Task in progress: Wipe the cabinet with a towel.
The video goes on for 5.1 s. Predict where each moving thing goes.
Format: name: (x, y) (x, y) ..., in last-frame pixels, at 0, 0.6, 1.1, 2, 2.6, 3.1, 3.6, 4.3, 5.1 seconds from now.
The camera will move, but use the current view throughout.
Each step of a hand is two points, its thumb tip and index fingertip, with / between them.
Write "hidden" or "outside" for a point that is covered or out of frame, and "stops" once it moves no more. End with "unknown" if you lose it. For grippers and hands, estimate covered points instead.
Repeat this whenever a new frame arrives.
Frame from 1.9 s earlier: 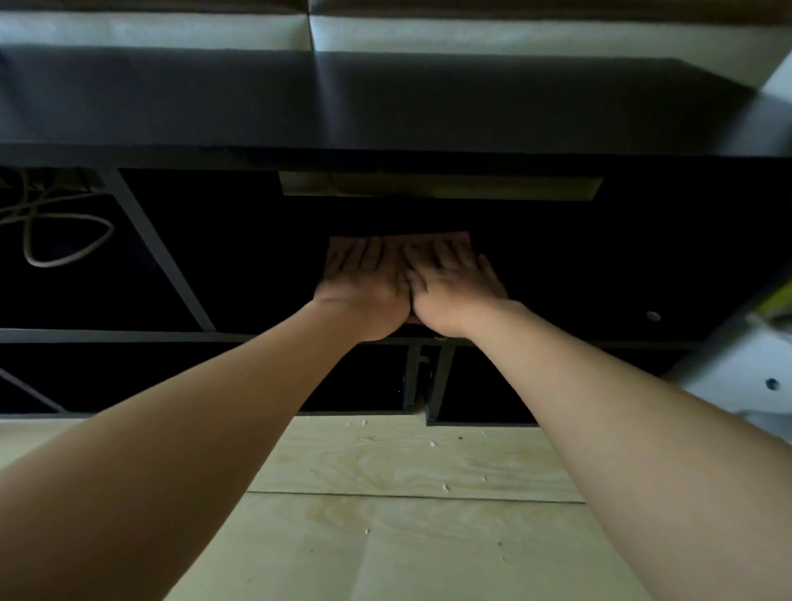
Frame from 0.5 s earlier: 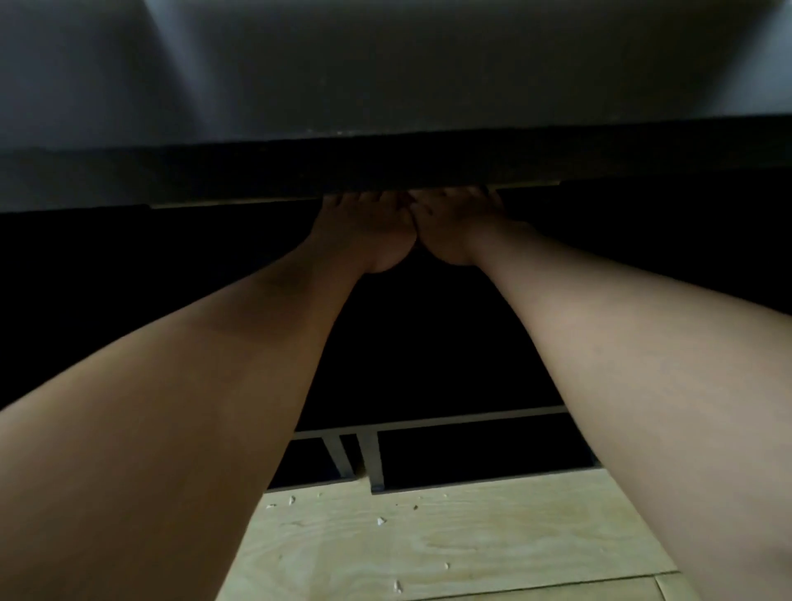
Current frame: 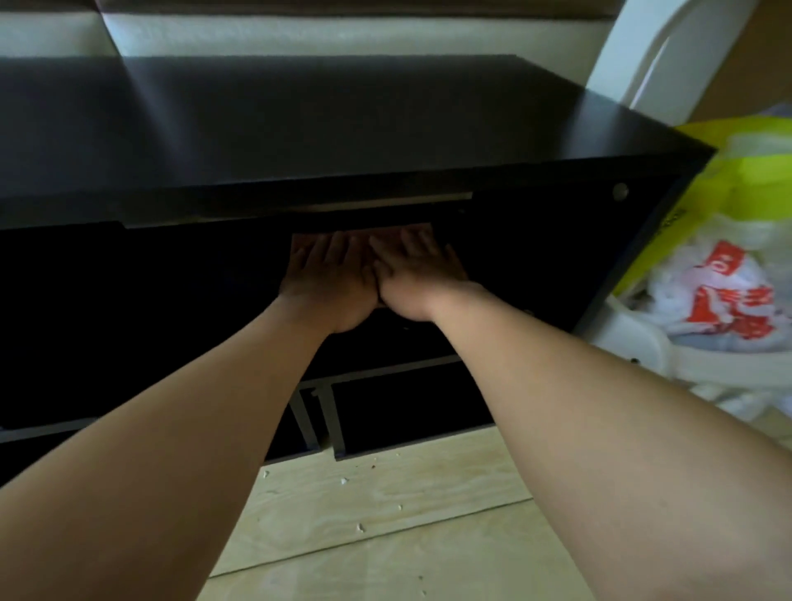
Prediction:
pink towel with black trim: (369, 250) (433, 312) (456, 290) (419, 220) (423, 234) (427, 306) (429, 328) (445, 269) (430, 237)
left hand: (376, 267)/(359, 238) (452, 332)/(430, 286) (468, 299)/(450, 258) (430, 215)/(412, 205) (443, 260)/(421, 217) (431, 319)/(414, 275) (435, 370)/(420, 308) (474, 293)/(451, 245) (464, 265)/(434, 218)
right hand: (376, 257)/(374, 233) (459, 324)/(451, 284) (463, 286)/(488, 256) (417, 221)/(419, 208) (429, 234)/(445, 218) (439, 301)/(451, 272) (441, 336)/(455, 296) (464, 254)/(473, 242) (447, 223)/(462, 219)

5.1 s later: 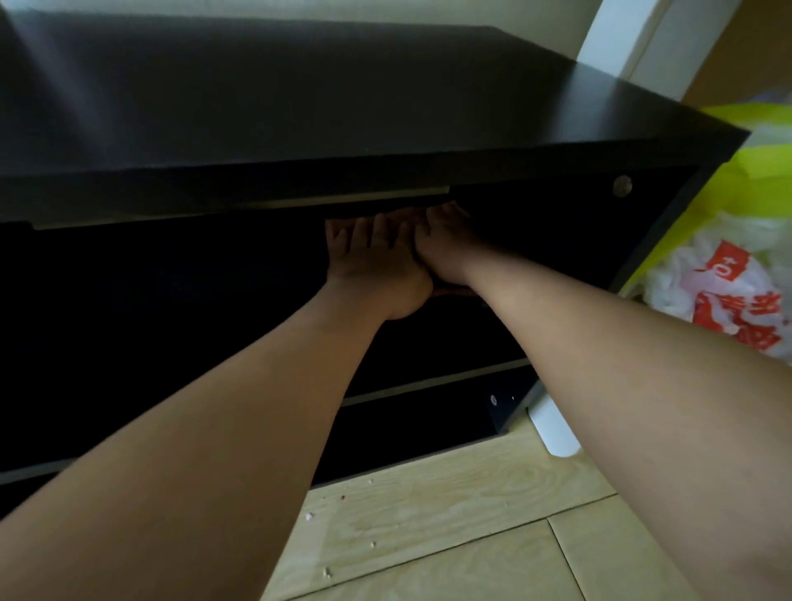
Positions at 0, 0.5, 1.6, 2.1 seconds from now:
pink towel with black trim: (403, 235) (429, 311) (459, 369) (435, 520)
left hand: (441, 268)/(407, 215) (469, 360)/(438, 283) (468, 392)/(411, 325) (358, 502)/(385, 463)
right hand: (423, 220)/(439, 215) (456, 296)/(474, 266) (506, 377)/(493, 316) (492, 480)/(499, 447)

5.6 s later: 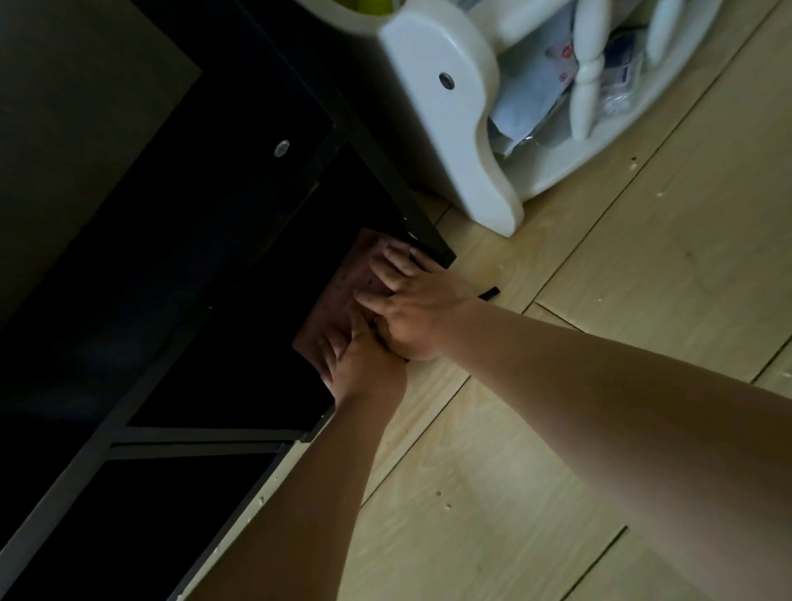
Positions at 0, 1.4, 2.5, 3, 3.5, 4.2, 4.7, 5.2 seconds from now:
pink towel with black trim: (353, 304) (304, 291) hidden hidden (292, 318) (344, 367) (383, 379) (370, 393)
left hand: (380, 334)/(348, 300) (331, 293)/(320, 282) unknown
right hand: (369, 317)/(351, 282) (332, 279)/(339, 266) unknown

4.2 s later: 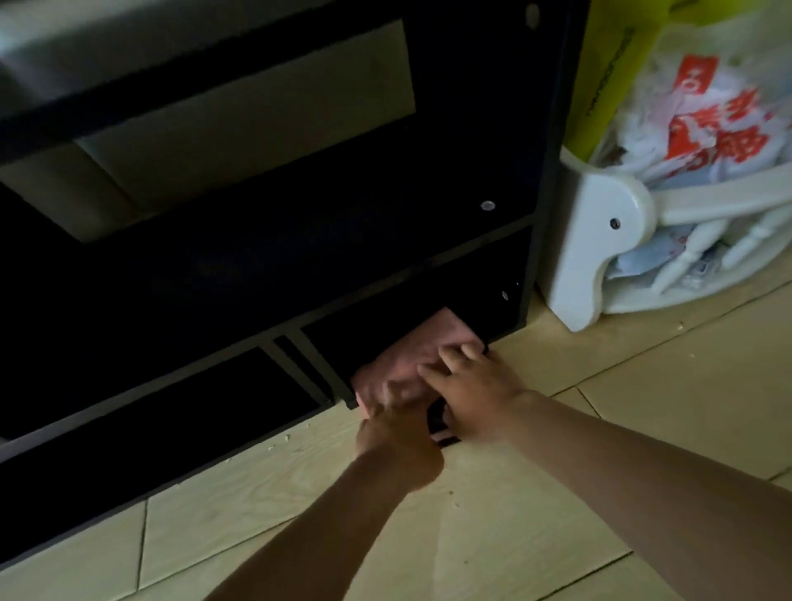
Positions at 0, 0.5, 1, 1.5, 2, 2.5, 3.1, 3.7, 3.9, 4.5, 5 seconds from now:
pink towel with black trim: (415, 366) (442, 389) (441, 393) (436, 372) (384, 358) (361, 347) (244, 288) hidden hidden hidden hidden
left hand: (423, 439)/(436, 383) (384, 386)/(386, 325) (396, 395)/(394, 378) (365, 367)/(355, 372) (269, 316)/(280, 324) (236, 310)/(257, 314) (52, 269)/(73, 243) unknown
right hand: (441, 410)/(422, 361) (468, 332)/(430, 303) (473, 337)/(475, 328) (496, 300)/(488, 300) (454, 234)/(435, 222) (446, 246)/(419, 228) (397, 227)/(347, 187) unknown

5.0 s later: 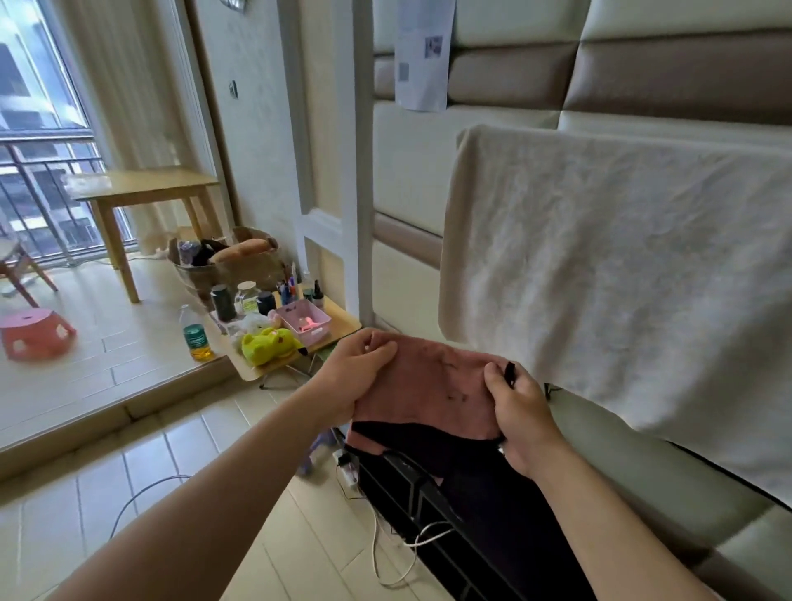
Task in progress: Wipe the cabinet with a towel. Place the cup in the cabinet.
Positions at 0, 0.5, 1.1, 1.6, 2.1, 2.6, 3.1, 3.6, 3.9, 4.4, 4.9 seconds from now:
pink towel with black trim: (428, 397) (347, 309) (330, 279) (326, 270) (328, 266) (344, 280) (344, 313) stops
left hand: (393, 346)/(400, 347) (320, 275)/(325, 274) (311, 271)/(319, 261) (308, 261)/(317, 255) (312, 252)/(324, 249) (327, 270)/(335, 270) (332, 302)/(336, 300) (337, 318)/(344, 314) (338, 322)/(344, 318) (330, 288)/(337, 288) (265, 255)/(269, 255)
right hand: (486, 363)/(474, 363) (379, 302)/(378, 292) (347, 284)/(354, 276) (339, 277)/(345, 270) (338, 273)/(344, 267) (353, 290)/(356, 283) (352, 324)/(357, 318) (349, 328)/(351, 323) (348, 328)/(347, 327) (342, 298)/(343, 298) (305, 264)/(308, 264)

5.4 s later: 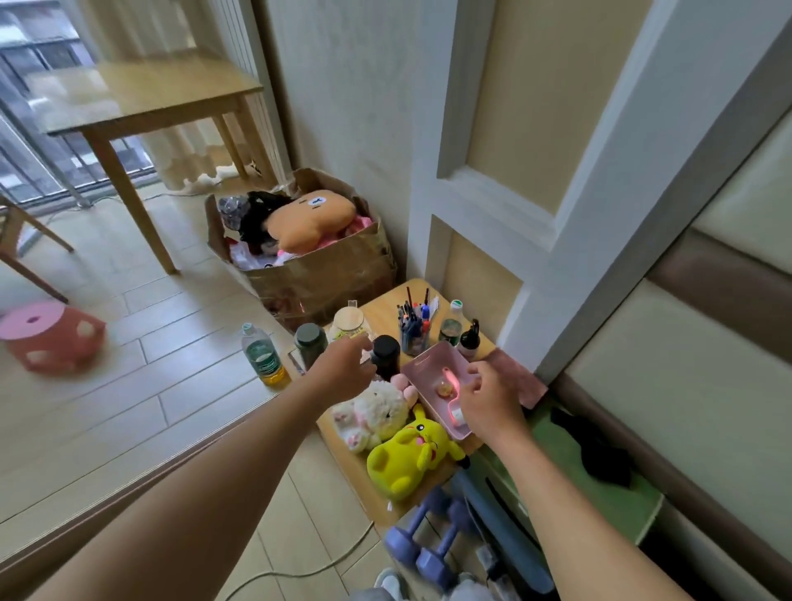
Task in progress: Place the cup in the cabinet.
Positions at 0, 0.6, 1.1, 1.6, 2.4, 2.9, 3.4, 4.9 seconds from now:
gray-green lidded cup: (311, 344) (311, 344) (311, 344) (318, 347) (316, 344) (355, 318) (571, 394) hidden
black lidded cup: (385, 356) (385, 356) (385, 356) (376, 353) (377, 348) (420, 351) (666, 499) hidden
left hand: (374, 364)/(369, 344) (328, 381)/(325, 363) (316, 347)/(308, 314) (315, 347)/(318, 313) (313, 343)/(321, 313) (351, 335)/(363, 288) (565, 435)/(592, 376) unknown
right hand: (468, 382)/(466, 369) (475, 391)/(474, 378) (403, 356)/(407, 350) (368, 349)/(386, 320) (369, 348)/(385, 322) (404, 359)/(439, 321) (653, 534)/(736, 488) unknown

